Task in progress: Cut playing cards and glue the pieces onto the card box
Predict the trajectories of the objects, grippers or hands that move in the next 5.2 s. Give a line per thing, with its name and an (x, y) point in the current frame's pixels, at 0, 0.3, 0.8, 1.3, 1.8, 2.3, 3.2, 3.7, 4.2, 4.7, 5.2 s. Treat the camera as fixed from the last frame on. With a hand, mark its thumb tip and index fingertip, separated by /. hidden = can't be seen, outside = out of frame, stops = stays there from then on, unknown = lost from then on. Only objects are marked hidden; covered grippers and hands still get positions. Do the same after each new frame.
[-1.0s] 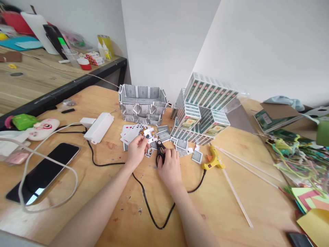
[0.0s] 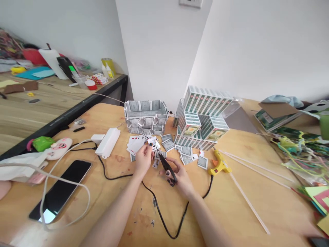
black-handled scissors: (166, 165) (168, 166) (163, 179) (162, 182) (166, 176) stops
left hand: (152, 147)/(152, 153) (150, 147)/(150, 153) (148, 148)/(148, 154) (145, 148)/(146, 153) (156, 151)/(154, 158) (158, 152)/(155, 159) (157, 151)/(154, 158) (157, 151)/(154, 158) (157, 151)/(154, 157) stops
right hand: (166, 172)/(167, 160) (172, 172)/(164, 168) (167, 188)/(160, 180) (164, 193)/(157, 181) (169, 185)/(162, 176) (169, 184)/(163, 178) (167, 182)/(162, 181) (166, 182)/(164, 186) stops

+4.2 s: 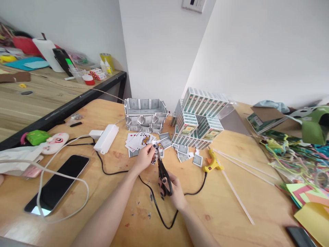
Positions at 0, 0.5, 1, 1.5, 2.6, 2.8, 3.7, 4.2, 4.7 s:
black-handled scissors: (162, 172) (162, 171) (162, 171) (161, 172) (163, 172) (162, 172) (167, 164) (168, 163) (171, 162)
face playing card piece: (156, 145) (155, 145) (155, 145) (155, 146) (156, 146) (156, 146) (154, 144) (152, 144) (149, 138)
left hand: (155, 148)/(152, 154) (154, 148)/(152, 153) (153, 146)/(152, 153) (153, 147)/(152, 152) (155, 147)/(153, 154) (155, 148)/(153, 154) (156, 148)/(155, 150) (154, 146)/(153, 151) (151, 145)/(152, 142)
right hand: (163, 177)/(161, 181) (163, 176)/(161, 181) (162, 177)/(161, 182) (161, 177)/(161, 182) (161, 177)/(159, 169) (161, 176)/(158, 170) (168, 173)/(171, 163) (170, 172)/(170, 164) (173, 167)/(177, 167)

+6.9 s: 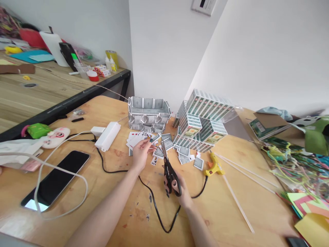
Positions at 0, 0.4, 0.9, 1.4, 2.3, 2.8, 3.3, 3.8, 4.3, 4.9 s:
face playing card piece: (155, 139) (156, 142) (160, 144) (162, 145) stops
left hand: (152, 142)/(151, 141) (154, 144)/(153, 142) (158, 146)/(157, 144) (158, 147)/(159, 143) (158, 147)/(159, 144) (160, 148)/(160, 146) stops

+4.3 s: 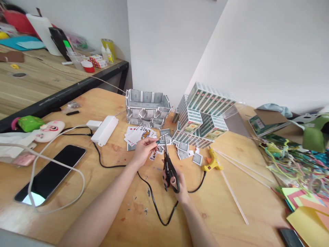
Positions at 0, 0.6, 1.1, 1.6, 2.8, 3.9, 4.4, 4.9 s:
face playing card piece: (161, 141) (161, 142) (161, 142) (161, 142) (161, 142) (160, 142) (158, 141) (147, 136)
left hand: (158, 143)/(158, 142) (158, 144)/(158, 142) (158, 144)/(158, 142) (158, 144)/(158, 143) (158, 144)/(158, 142) (158, 143)/(158, 142) (157, 143)/(157, 139) (146, 139)/(148, 134)
right hand: (172, 179)/(163, 163) (172, 178)/(162, 163) (173, 178)/(162, 164) (172, 178)/(162, 163) (171, 177)/(162, 162) (168, 168)/(172, 158) (169, 169)/(168, 161) (173, 161)/(168, 157)

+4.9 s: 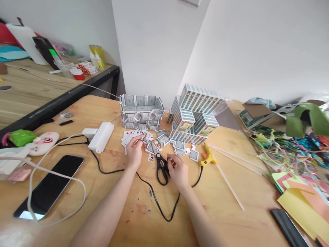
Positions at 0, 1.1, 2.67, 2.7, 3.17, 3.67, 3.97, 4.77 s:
yellow hot glue gun: (209, 156) (209, 156) (209, 156) (209, 156) (209, 154) (214, 163) (218, 161) (182, 154)
red hearts card piece: hidden (160, 140) (167, 158) (167, 158) (162, 148) (157, 142) stops
left hand: (143, 142)/(144, 137) (139, 136)/(138, 132) (164, 154)/(166, 153) (164, 154)/(165, 153) (159, 148)/(157, 150) (154, 144)/(153, 146) (153, 145)/(154, 144) (154, 146)/(151, 149)
right hand: (171, 160)/(166, 157) (161, 141)/(162, 138) (169, 154)/(169, 150) (169, 155)/(169, 149) (205, 157)/(211, 160) (213, 167)/(213, 170) (207, 167)/(209, 164) (177, 159)/(179, 168)

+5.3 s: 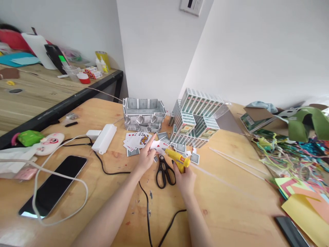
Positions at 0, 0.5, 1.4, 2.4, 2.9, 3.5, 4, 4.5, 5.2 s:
yellow hot glue gun: (179, 159) (181, 160) (184, 162) (183, 163) (184, 162) (183, 161) (183, 161) (189, 165) (199, 171)
red hearts card piece: (160, 147) (161, 149) (162, 151) (163, 151) (162, 151) (162, 151) (161, 150) (151, 142) (149, 141)
left hand: (156, 150)/(157, 139) (157, 149)/(157, 143) (157, 148)/(157, 146) (158, 148)/(158, 148) (158, 147)/(157, 147) (158, 147)/(157, 146) (157, 146)/(156, 146) (146, 139)/(145, 140) (144, 139)/(143, 138)
right hand: (175, 163)/(178, 167) (176, 163)/(179, 166) (178, 166)/(179, 164) (179, 168)/(178, 172) stops

